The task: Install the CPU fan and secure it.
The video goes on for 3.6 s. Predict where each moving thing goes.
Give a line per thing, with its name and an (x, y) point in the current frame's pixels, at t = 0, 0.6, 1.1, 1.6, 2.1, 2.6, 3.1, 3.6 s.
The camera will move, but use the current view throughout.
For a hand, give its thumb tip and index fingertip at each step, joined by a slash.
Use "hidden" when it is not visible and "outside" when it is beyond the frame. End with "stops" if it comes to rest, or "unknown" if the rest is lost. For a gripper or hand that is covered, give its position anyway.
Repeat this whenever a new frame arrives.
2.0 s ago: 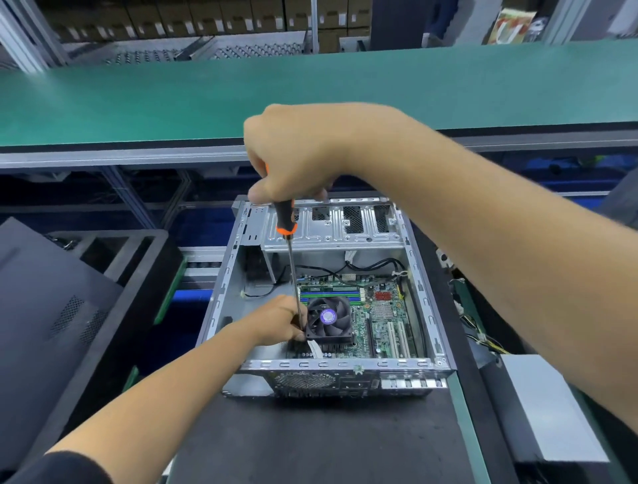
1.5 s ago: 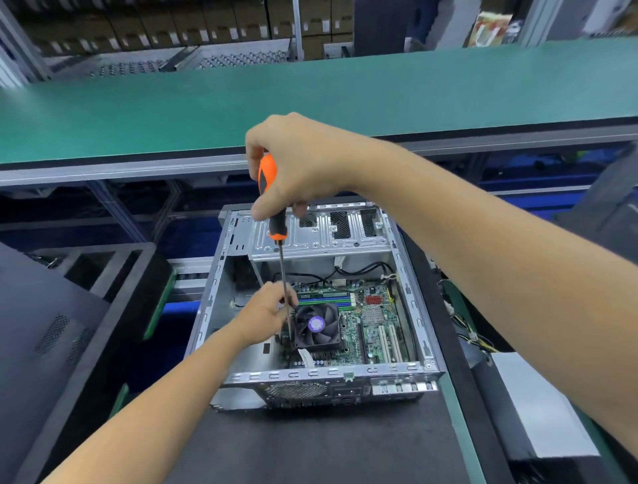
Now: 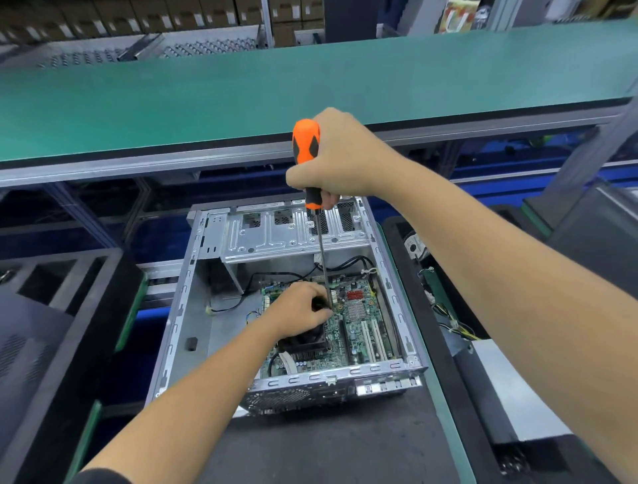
orange and black screwdriver: (314, 205) (311, 201) (313, 205) (313, 200) (315, 199) (310, 191) (347, 88) (513, 117)
left hand: (333, 309)/(329, 312) (331, 302)/(321, 310) (330, 306)/(321, 311) (331, 304)/(325, 310) (333, 305)/(327, 311) (336, 303)/(328, 310) (349, 248)/(335, 283) (479, 279)/(442, 295)
right hand: (298, 176)/(315, 167) (300, 172)/(314, 164) (299, 180)/(316, 168) (306, 148)/(291, 142) (272, 145)/(313, 142) (275, 144)/(300, 144) outside (509, 4)/(538, 18)

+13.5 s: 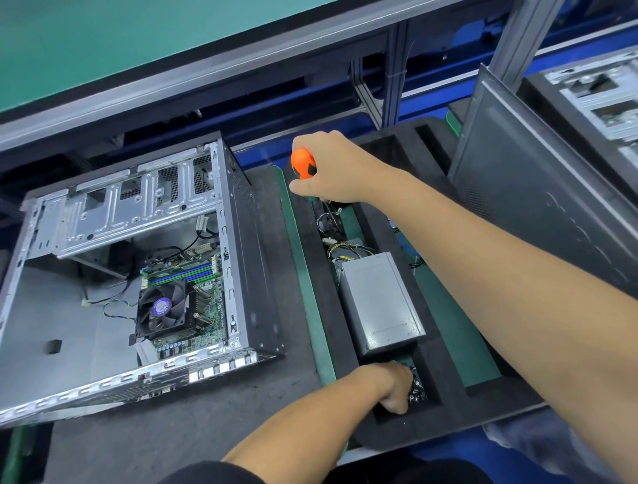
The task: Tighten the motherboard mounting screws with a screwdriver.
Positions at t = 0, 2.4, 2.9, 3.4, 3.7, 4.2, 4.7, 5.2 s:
orange and black screwdriver: hidden (264, 149) (282, 179) (278, 168) (268, 143) outside outside outside

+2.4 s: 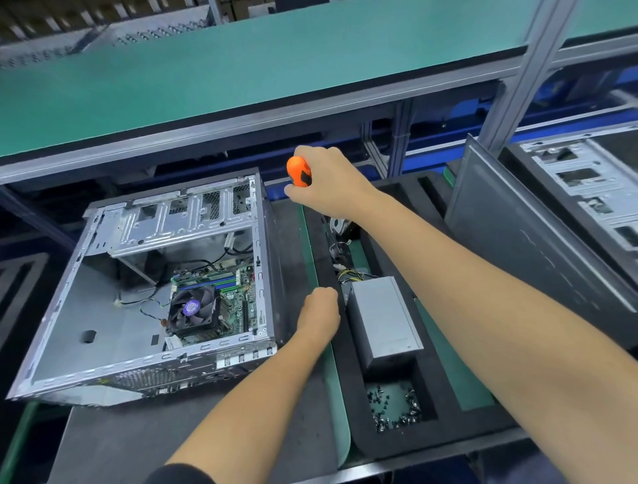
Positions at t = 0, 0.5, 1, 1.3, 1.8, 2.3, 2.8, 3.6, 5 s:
orange and black screwdriver: (302, 180) (314, 202) (313, 193) (310, 174) (233, 78) (55, 127) (49, 149) (75, 155) outside
right hand: (288, 184)/(300, 179) (294, 183)/(305, 179) (291, 167)/(306, 164) (282, 134)/(305, 135) outside/(224, 1) outside/(22, 52) (3, 77)/(28, 93) (39, 89)/(62, 104) outside

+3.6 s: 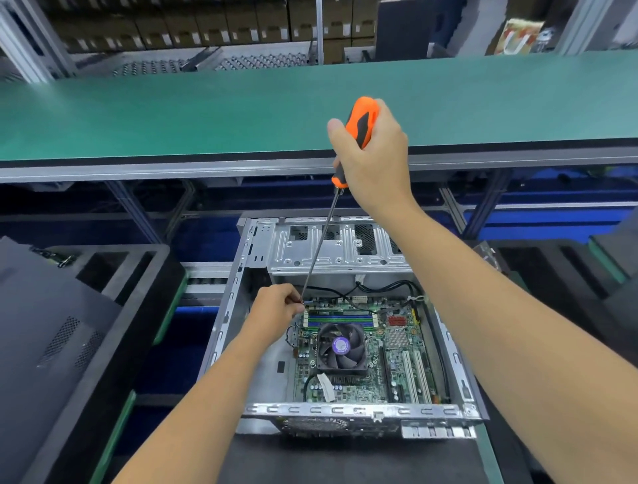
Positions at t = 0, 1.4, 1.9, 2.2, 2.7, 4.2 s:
orange and black screwdriver: (339, 182) (325, 98) (291, 117) (285, 119) (282, 118) (275, 125)
left hand: (301, 305)/(299, 305) (308, 255)/(298, 261) (306, 253)/(300, 258) (305, 257)/(303, 258) (296, 258)/(300, 259) (289, 255)/(293, 259)
right hand: (337, 116)/(357, 134) (305, 7)/(329, 23) (255, 42)/(289, 47) (248, 45)/(277, 51) (244, 44)/(273, 48) (238, 55)/(256, 47)

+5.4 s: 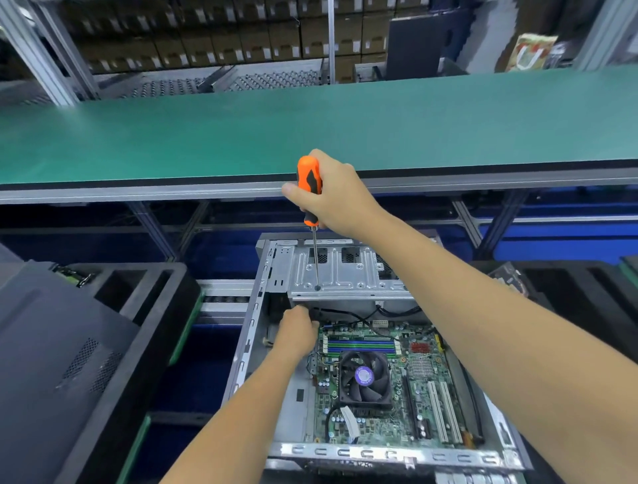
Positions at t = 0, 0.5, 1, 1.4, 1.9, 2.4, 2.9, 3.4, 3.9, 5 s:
orange and black screwdriver: (311, 222) (313, 226) (310, 229) (311, 231) (312, 232) (311, 235) stops
right hand: (283, 182)/(308, 183) (285, 186)/(308, 188) (282, 193)/(304, 192) (281, 195)/(304, 195) (297, 189)/(308, 196) (294, 185)/(310, 201) (308, 202)/(301, 206) (303, 205)/(306, 200) (297, 203)/(303, 206) (287, 208)/(314, 201)

